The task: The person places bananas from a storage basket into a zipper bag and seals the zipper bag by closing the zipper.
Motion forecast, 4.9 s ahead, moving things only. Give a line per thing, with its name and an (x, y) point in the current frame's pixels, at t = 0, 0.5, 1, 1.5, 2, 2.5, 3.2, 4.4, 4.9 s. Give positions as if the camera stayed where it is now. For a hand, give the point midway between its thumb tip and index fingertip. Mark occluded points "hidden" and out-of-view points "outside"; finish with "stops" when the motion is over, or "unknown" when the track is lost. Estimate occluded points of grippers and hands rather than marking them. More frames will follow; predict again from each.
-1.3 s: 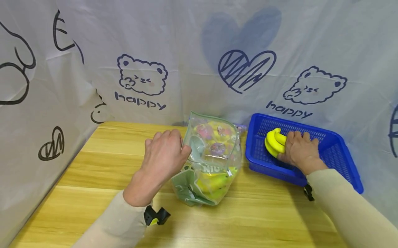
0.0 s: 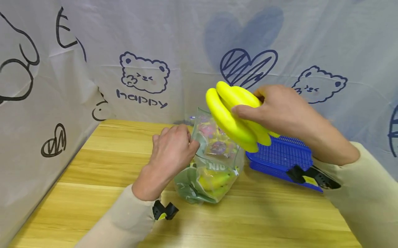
yellow banana bunch: (239, 117) (220, 135) (222, 145) (226, 137) (226, 146) (222, 158) (212, 161) (209, 162) (200, 164)
clear zipper bag with green print: (207, 165) (205, 170) (207, 171) (207, 171) (208, 172) (209, 174) (206, 172) (205, 170) (197, 157)
left hand: (189, 143) (187, 142) (188, 139) (187, 139) (188, 139) (196, 142) (190, 142) (185, 144) (181, 133)
right hand: (239, 112) (223, 132) (223, 139) (223, 132) (226, 139) (212, 145) (209, 145) (225, 136) (214, 124)

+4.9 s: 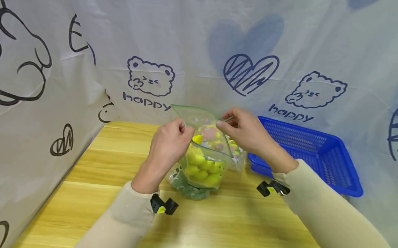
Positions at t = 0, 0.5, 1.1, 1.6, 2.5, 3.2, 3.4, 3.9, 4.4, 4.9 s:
yellow banana bunch: (204, 164) (206, 163) (213, 161) (211, 162) (210, 160) (212, 164) (213, 164) stops
clear zipper bag with green print: (200, 157) (200, 156) (204, 160) (200, 162) stops
left hand: (185, 133) (174, 120) (167, 145) (163, 137) (193, 130) (234, 132) (232, 131) (230, 131) (223, 129) (223, 133)
right hand: (218, 125) (233, 149) (246, 128) (238, 135) (234, 135) (234, 135) (237, 133) (239, 134) (238, 131) (233, 135)

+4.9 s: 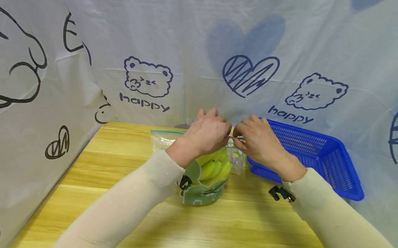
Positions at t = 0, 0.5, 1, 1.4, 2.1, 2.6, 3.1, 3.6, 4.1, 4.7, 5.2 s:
yellow banana bunch: (214, 165) (215, 164) (214, 163) (215, 164) (217, 163) (219, 162) (216, 160) (216, 159) (210, 157) (204, 144) (194, 149)
clear zipper bag with green print: (200, 167) (200, 167) (199, 167) (200, 167) (202, 167) (203, 166) (200, 164) (200, 165) (197, 167) (195, 163) (187, 168)
left hand: (222, 135) (216, 132) (209, 133) (205, 132) (193, 131) (175, 131) (165, 128) (163, 128) (166, 129) (183, 141) (182, 147)
right hand: (233, 137) (233, 137) (233, 136) (235, 136) (238, 135) (241, 135) (236, 134) (235, 131) (228, 139) (212, 144) (198, 150)

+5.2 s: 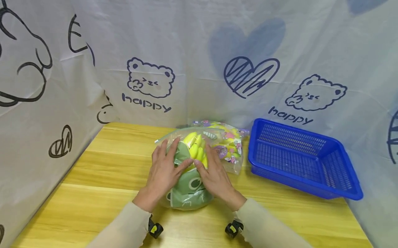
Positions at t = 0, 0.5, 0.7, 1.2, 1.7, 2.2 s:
yellow banana bunch: (195, 148) (166, 149) (166, 148) (166, 147) (162, 139) (161, 139)
clear zipper bag with green print: (188, 167) (161, 170) (160, 170) (157, 166) (152, 156) (150, 156)
pink and purple patterned bag of bananas: (222, 143) (222, 143) (222, 143) (213, 145) (214, 148) (207, 159)
left hand: (184, 147) (157, 151) (168, 159) (177, 166) (170, 152) (168, 154)
right hand: (200, 150) (173, 162) (175, 159) (206, 137) (207, 144) (204, 161)

